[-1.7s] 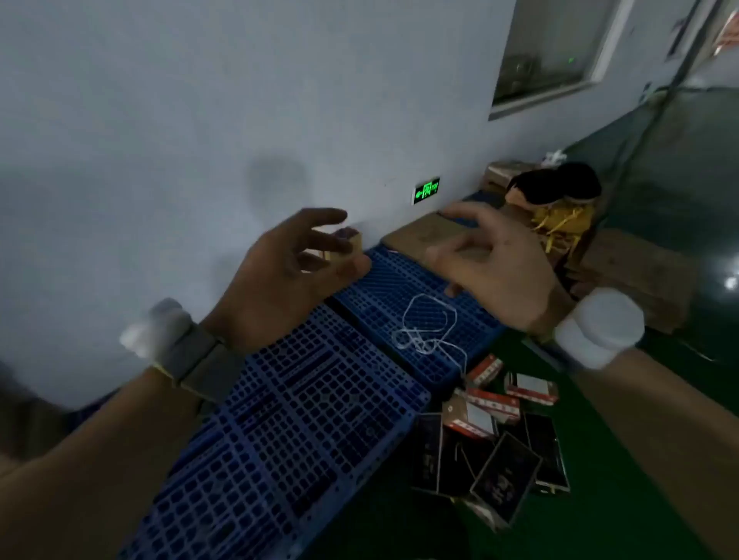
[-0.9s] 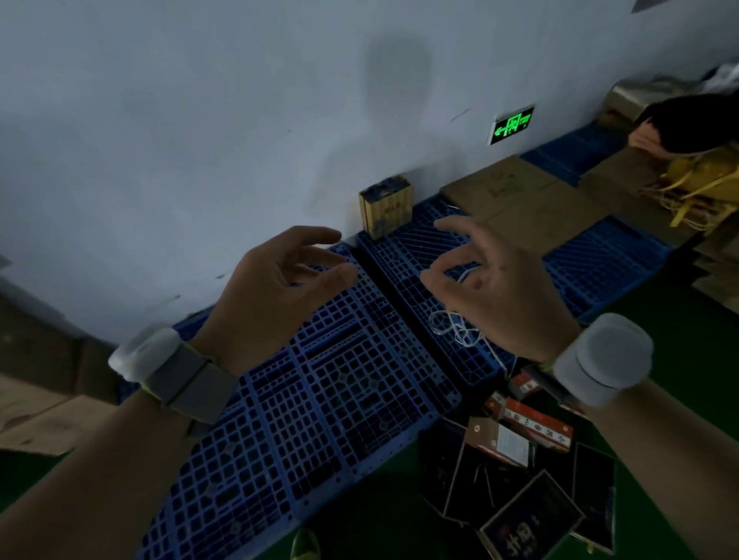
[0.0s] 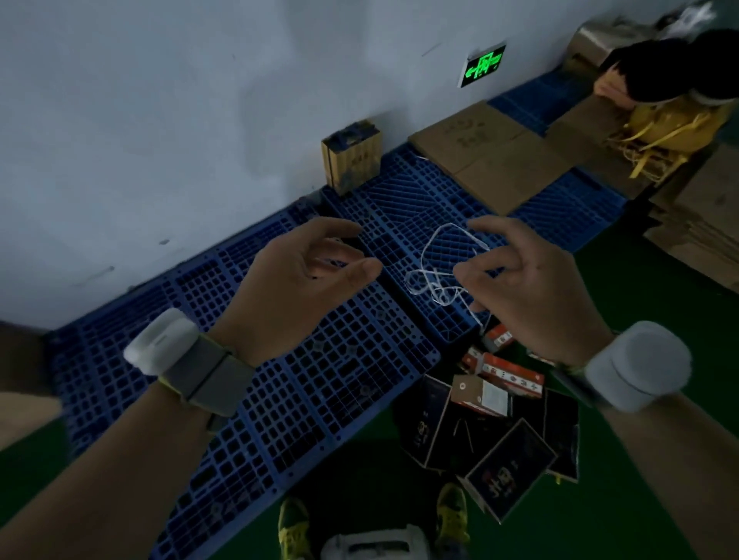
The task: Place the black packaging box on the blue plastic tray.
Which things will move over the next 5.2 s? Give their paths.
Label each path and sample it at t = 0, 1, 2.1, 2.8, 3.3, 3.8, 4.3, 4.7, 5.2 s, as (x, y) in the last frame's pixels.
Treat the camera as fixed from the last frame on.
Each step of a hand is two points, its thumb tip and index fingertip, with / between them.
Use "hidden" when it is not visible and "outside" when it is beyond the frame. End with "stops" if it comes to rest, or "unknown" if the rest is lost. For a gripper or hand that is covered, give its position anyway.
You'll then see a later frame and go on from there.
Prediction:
black V6 liquor box: (426, 421) (426, 421) (426, 421) (426, 421) (426, 422) (430, 416) (353, 387) (337, 389) (344, 381)
left hand: (373, 269)/(369, 225) (320, 356)/(321, 329) (384, 413)/(376, 390) (401, 468)/(391, 442) (415, 453)/(410, 459) (427, 445)/(427, 450) (327, 408)/(301, 401) (334, 402)/(314, 392) (348, 417)/(331, 388)
right hand: (459, 267)/(464, 222) (375, 341)/(384, 320) (377, 383)/(384, 366) (409, 399)/(417, 404) (437, 398)/(439, 385) (438, 394)/(447, 390) (380, 385)/(390, 387) (363, 399)/(380, 385) (358, 417)/(355, 381)

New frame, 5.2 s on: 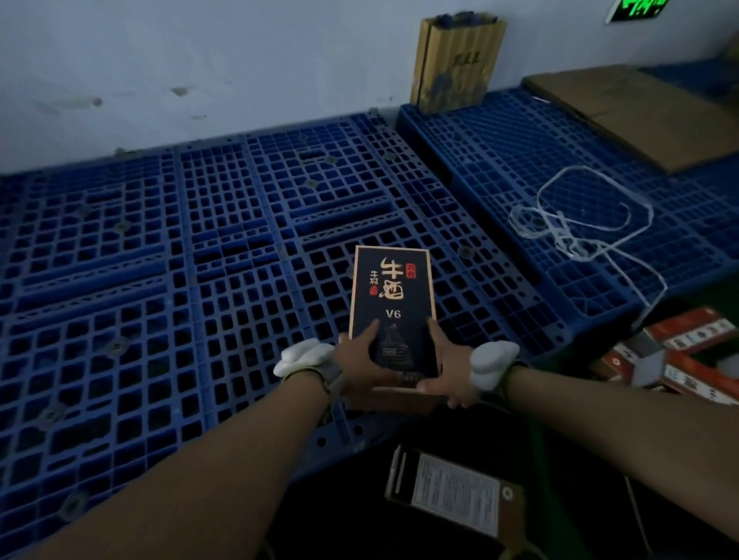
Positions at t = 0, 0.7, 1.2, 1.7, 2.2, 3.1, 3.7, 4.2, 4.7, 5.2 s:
black V6 liquor box: (393, 320) (373, 298) (376, 302) (368, 305) (368, 305) (368, 305) (368, 305) (368, 305) (380, 315) (381, 316)
black V6 liquor box: outside outside outside outside outside (680, 503) (600, 364) (465, 282) (452, 278) (455, 281)
left hand: (397, 377)/(370, 316) (403, 371)/(382, 325) (400, 372)/(373, 335) (494, 443)/(471, 445) outside/(688, 547) (683, 517)/(617, 491) (609, 425)/(543, 354) (481, 300)/(466, 308) (382, 328)/(355, 277) (382, 338)/(364, 284)
right hand: (416, 385)/(419, 316) (452, 338)/(412, 306) (446, 356)/(412, 322) (624, 381)/(612, 356) outside outside (653, 420)/(644, 397) (509, 309)/(510, 295) (482, 290)/(485, 288) (484, 290)/(485, 291)

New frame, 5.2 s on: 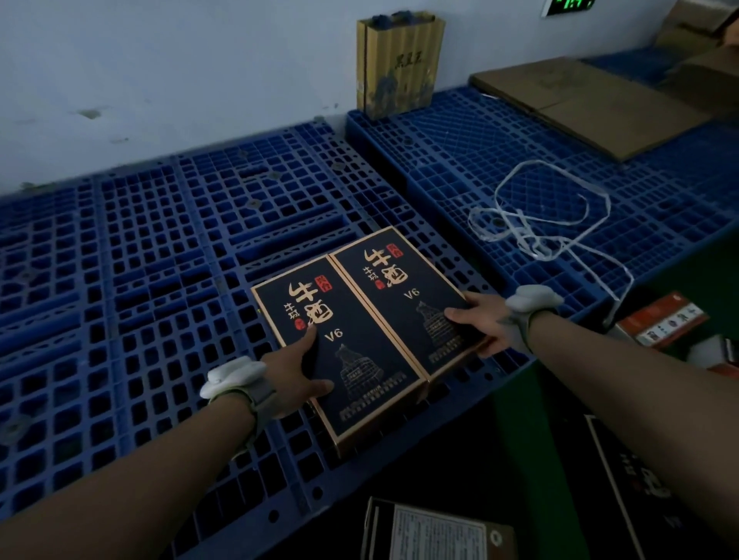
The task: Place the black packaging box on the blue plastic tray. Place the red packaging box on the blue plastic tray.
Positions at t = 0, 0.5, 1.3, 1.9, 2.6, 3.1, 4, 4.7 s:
black V6 liquor box: (336, 348) (330, 347) (332, 347) (369, 428) stops
black V6 liquor box: (411, 301) (412, 301) (414, 300) (440, 316) stops
black V6 liquor box: (635, 491) (635, 491) (635, 491) (708, 524) (654, 524) outside (321, 336) (326, 319)
left hand: (332, 382)/(307, 318) (324, 382)/(308, 319) (326, 383)/(312, 321) (561, 466)/(527, 450) outside/(590, 517) (703, 440)/(601, 329) (337, 366)/(314, 345) (324, 355)/(300, 322)
right hand: (443, 309)/(446, 308) (442, 309)/(453, 305) (439, 307)/(451, 301) (723, 496)/outside (646, 541)/(651, 526) (693, 344)/(689, 320) (358, 299)/(389, 284) (360, 295)/(382, 272)

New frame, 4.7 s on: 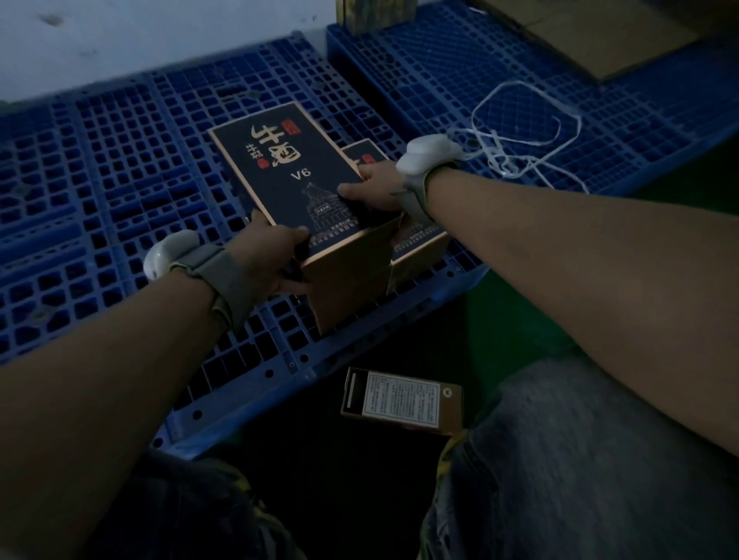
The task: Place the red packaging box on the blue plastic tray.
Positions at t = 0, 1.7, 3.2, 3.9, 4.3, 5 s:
black V6 liquor box: (714, 397) (714, 397) (688, 331) (560, 248) (532, 138) (425, 137)
left hand: (304, 229)/(284, 207) (703, 420)/(671, 401) (645, 337)/(672, 195) (571, 230)/(499, 171) (519, 113)/(482, 139) (315, 118)/(280, 113)
right hand: (334, 185)/(355, 172) outside outside/(696, 266) outside (564, 224)/(636, 96) (416, 199)/(469, 125)

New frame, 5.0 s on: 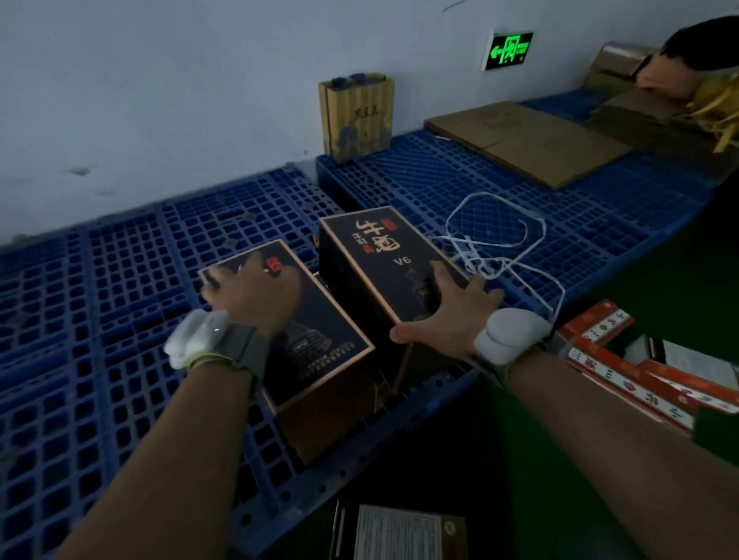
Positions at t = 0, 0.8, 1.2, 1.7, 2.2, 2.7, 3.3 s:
black V6 liquor box: (294, 329) (290, 322) (285, 321) (288, 320) (281, 316) stops
black V6 liquor box: (395, 271) (367, 277) stops
red and white carton: (400, 535) (400, 535) (400, 535) (400, 535) (400, 535) (378, 524) outside
left hand: (292, 266)/(263, 259) (272, 324)/(260, 304) (266, 324)/(255, 299) (283, 324)/(266, 311) (451, 423)/(446, 406) (399, 453)/(382, 439) outside/(291, 442)
right hand: (389, 334)/(434, 258) (392, 299)/(414, 281) (390, 297)/(411, 281) (395, 291)/(418, 278) (444, 516)/(445, 473) (404, 528)/(399, 477) outside/(354, 470)

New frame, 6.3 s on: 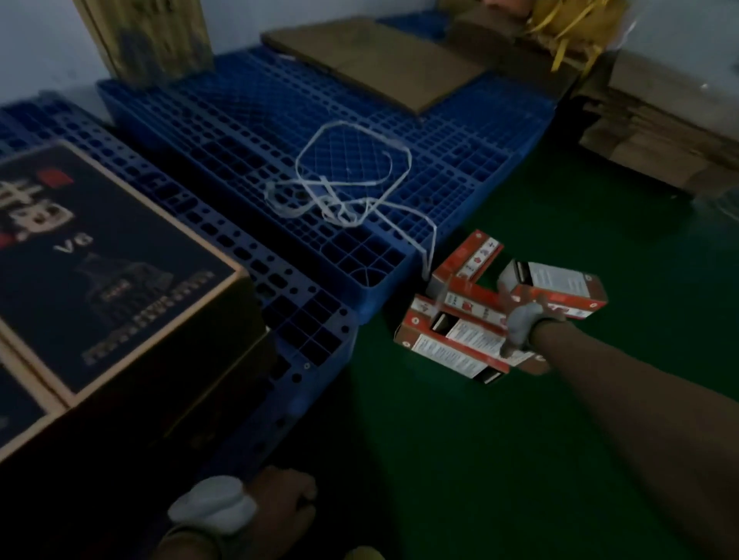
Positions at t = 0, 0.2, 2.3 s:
red and white carton: (485, 321) (485, 331) outside
left hand: (313, 500)/(312, 494) (316, 508)/(312, 504) outside
right hand: (488, 338)/(512, 283) (492, 337)/(493, 294) outside

